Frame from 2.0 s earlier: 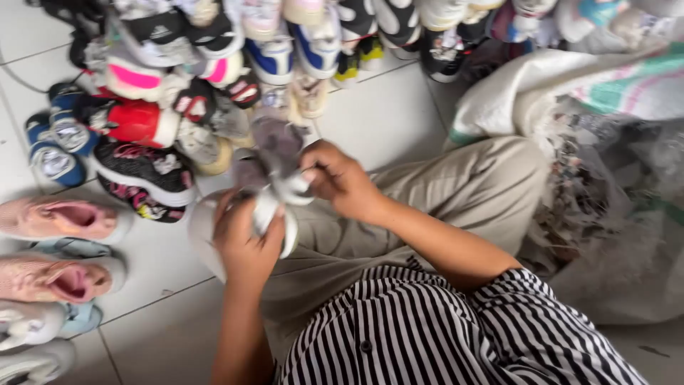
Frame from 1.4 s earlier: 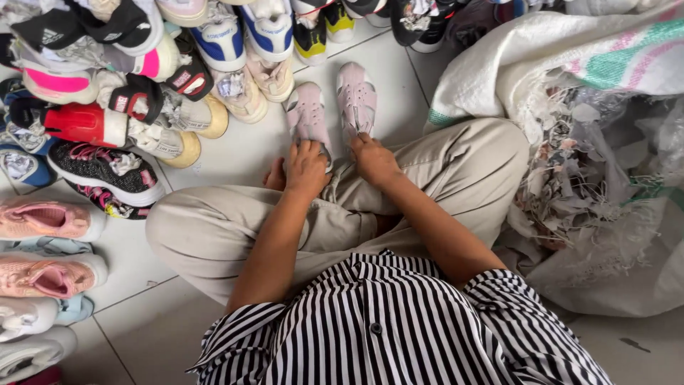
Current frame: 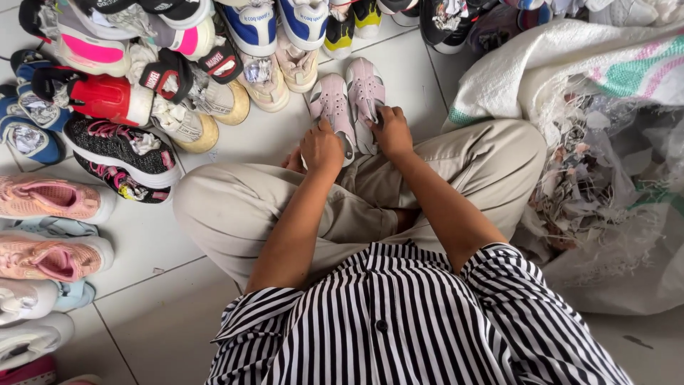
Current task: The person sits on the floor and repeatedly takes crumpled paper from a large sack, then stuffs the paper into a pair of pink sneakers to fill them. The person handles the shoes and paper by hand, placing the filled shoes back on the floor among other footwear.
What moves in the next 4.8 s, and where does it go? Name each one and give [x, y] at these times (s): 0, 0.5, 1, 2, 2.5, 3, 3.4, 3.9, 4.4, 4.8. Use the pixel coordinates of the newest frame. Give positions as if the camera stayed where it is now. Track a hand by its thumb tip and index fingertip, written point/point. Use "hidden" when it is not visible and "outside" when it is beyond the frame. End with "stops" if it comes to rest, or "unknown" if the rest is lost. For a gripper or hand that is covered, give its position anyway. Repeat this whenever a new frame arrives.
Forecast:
left hand: [331, 135]/[324, 123] [367, 132]/[361, 100] [365, 120]/[360, 107] [478, 102]/[482, 106] [540, 177]/[559, 157] [584, 95]/[625, 81] [571, 160]/[595, 162] [526, 130]/[578, 123] [536, 143]/[543, 144] [527, 134]/[538, 127]
right hand: [368, 122]/[379, 110] [376, 132]/[381, 121] [390, 120]/[390, 112] [572, 192]/[589, 161] [609, 184]/[624, 174] [650, 159]/[683, 158] [630, 197]/[631, 183] [551, 189]/[562, 167] [607, 150]/[597, 141] [609, 138]/[575, 146]

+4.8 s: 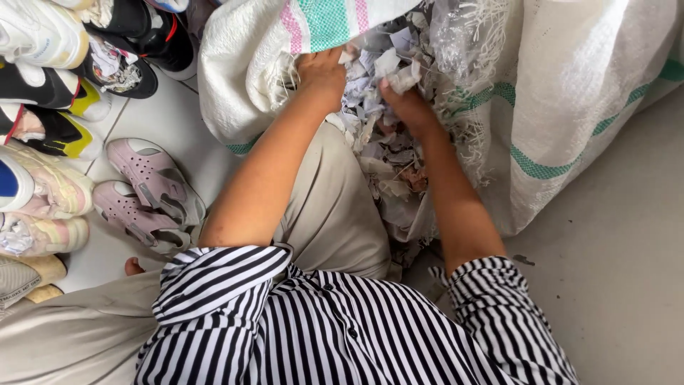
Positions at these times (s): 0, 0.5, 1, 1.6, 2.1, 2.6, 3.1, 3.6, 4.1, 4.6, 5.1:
white crumpled paper scraps: hidden hidden hidden hidden [333, 76] [272, 71] [126, 144] [74, 230] hidden hidden hidden
crumpled white paper wad: [387, 77] [390, 89] [388, 95] [385, 96] [385, 96] [382, 132] [353, 173] [162, 234] [187, 220] [165, 251] [211, 198]
left hand: [324, 103]/[337, 81] [361, 116]/[355, 103] [365, 130]/[354, 85] [357, 83]/[357, 34] [330, 109]/[335, 86] [286, 88]/[271, 57] [114, 144]/[111, 124] [85, 247]/[73, 233] [195, 250]/[150, 209] [146, 242]/[143, 227] [165, 206]/[116, 188]
right hand: [380, 77]/[372, 90] [400, 81]/[388, 77] [414, 176]/[409, 134] [386, 139]/[405, 114] [425, 119]/[423, 97] [371, 169]/[368, 154] [358, 178]/[342, 153] [144, 233]/[130, 215] [157, 224]/[154, 214] [161, 274]/[111, 245] [184, 208]/[176, 179]

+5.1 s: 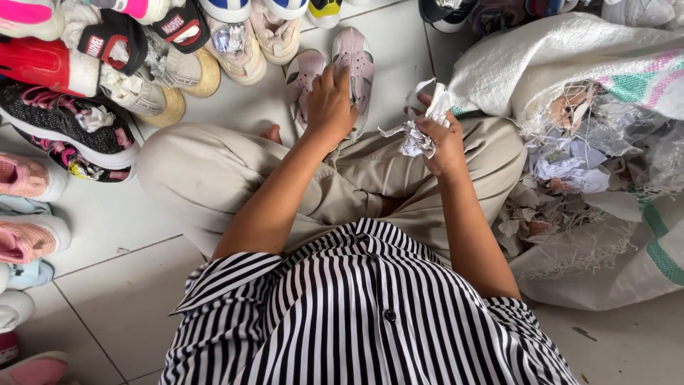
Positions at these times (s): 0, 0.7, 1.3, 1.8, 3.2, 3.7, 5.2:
pink and grey sneaker: [354, 77] [360, 87] [356, 96] [356, 97] [357, 92] [362, 96] [357, 89]
crumpled white paper wad: [421, 130] [359, 127] [375, 113] [397, 116] [379, 107] [373, 113] hidden
left hand: [357, 109]/[345, 66] [355, 102]/[364, 85] [363, 107]/[369, 94] [364, 106]/[365, 103] [371, 107]/[376, 97] [362, 107]/[370, 101] [354, 106]/[360, 92]
right hand: [420, 123]/[418, 97] [355, 133]/[358, 132] [378, 134]/[383, 119] [412, 78]/[403, 88] [378, 121]/[387, 118] [377, 132]/[377, 114] [378, 116]/[374, 107]

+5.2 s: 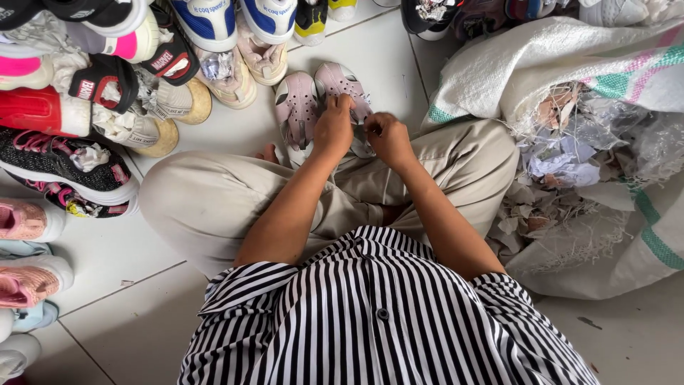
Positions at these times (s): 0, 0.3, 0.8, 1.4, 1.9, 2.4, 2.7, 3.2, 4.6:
crumpled bluish-white paper ball: [562, 164] [562, 164] [562, 164] [562, 164] [569, 166] [552, 182] [561, 204] [454, 166] [383, 142]
left hand: [345, 121]/[350, 108] [347, 120]/[354, 109] [350, 120]/[358, 105] [357, 118]/[361, 103] [526, 150]/[539, 148] [534, 178]/[569, 162] [575, 232]/[595, 184] [454, 175]/[476, 137] [360, 154]/[355, 146]
right hand: [370, 129]/[365, 121] [356, 125]/[360, 89] [362, 106]/[367, 101] [359, 124]/[369, 96] [567, 178]/[605, 164] [564, 198]/[576, 193] [573, 221]/[580, 206] [462, 180]/[462, 158] [386, 149]/[388, 131]

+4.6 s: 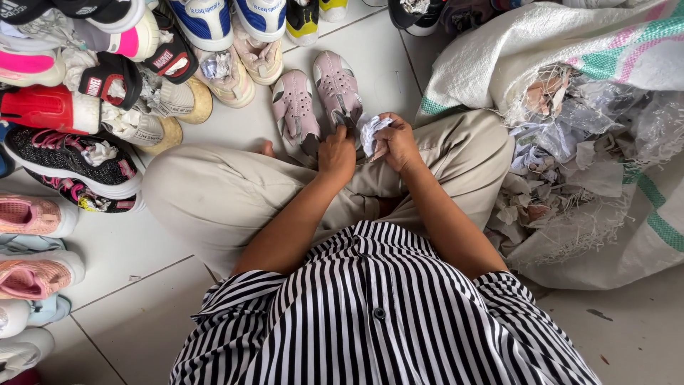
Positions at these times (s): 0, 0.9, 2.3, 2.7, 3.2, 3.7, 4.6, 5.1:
pink and grey sneaker: [339, 96] [351, 92] [362, 92] [365, 92] [366, 90] [372, 93] [409, 88] [409, 88]
crumpled bluish-white paper ball: [373, 134] [355, 119] hidden [360, 112] hidden hidden hidden hidden
clear plastic bag: [593, 109] [593, 109] [593, 109] [593, 109] [593, 109] [593, 109] [583, 121] [578, 126]
left hand: [352, 147]/[348, 139] [350, 154]/[348, 155] [352, 158]/[359, 152] [357, 152]/[355, 149] [361, 155]/[354, 133] [360, 151]/[361, 125] [565, 86]/[604, 68] [534, 99]/[544, 90]
right hand: [375, 139]/[376, 121] [363, 126]/[361, 114] [359, 105]/[375, 91] [369, 144]/[375, 127] [361, 117]/[359, 113] [360, 124]/[352, 118] [551, 116]/[575, 98] [626, 152]/[620, 168]

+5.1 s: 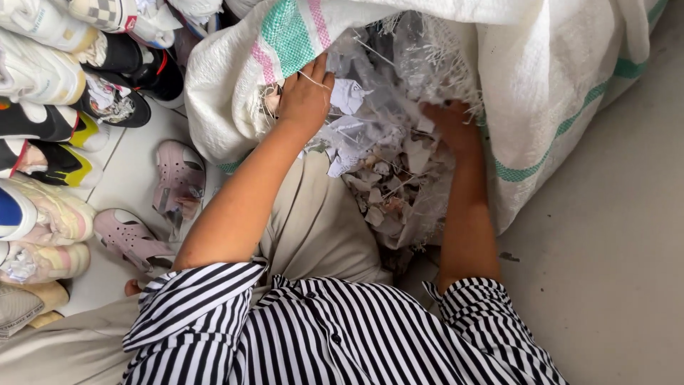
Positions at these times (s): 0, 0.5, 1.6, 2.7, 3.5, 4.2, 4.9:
cream paper wad: hidden hidden hidden hidden [366, 106] [357, 100] [338, 144]
clear plastic bag: [379, 91] [362, 75] [417, 56] [350, 76] [353, 70] stops
left hand: [322, 92]/[329, 75] [371, 134]/[360, 89] [319, 94]/[371, 106] [337, 120]/[360, 120] [341, 122]/[344, 125] [329, 123]/[332, 112] [362, 159]/[338, 99]
right hand: [422, 103]/[444, 107] [419, 115]/[439, 88] [446, 100]/[445, 99] [377, 121]/[379, 101] [394, 126]/[400, 142] [355, 112]/[364, 105] [353, 149]/[364, 129]

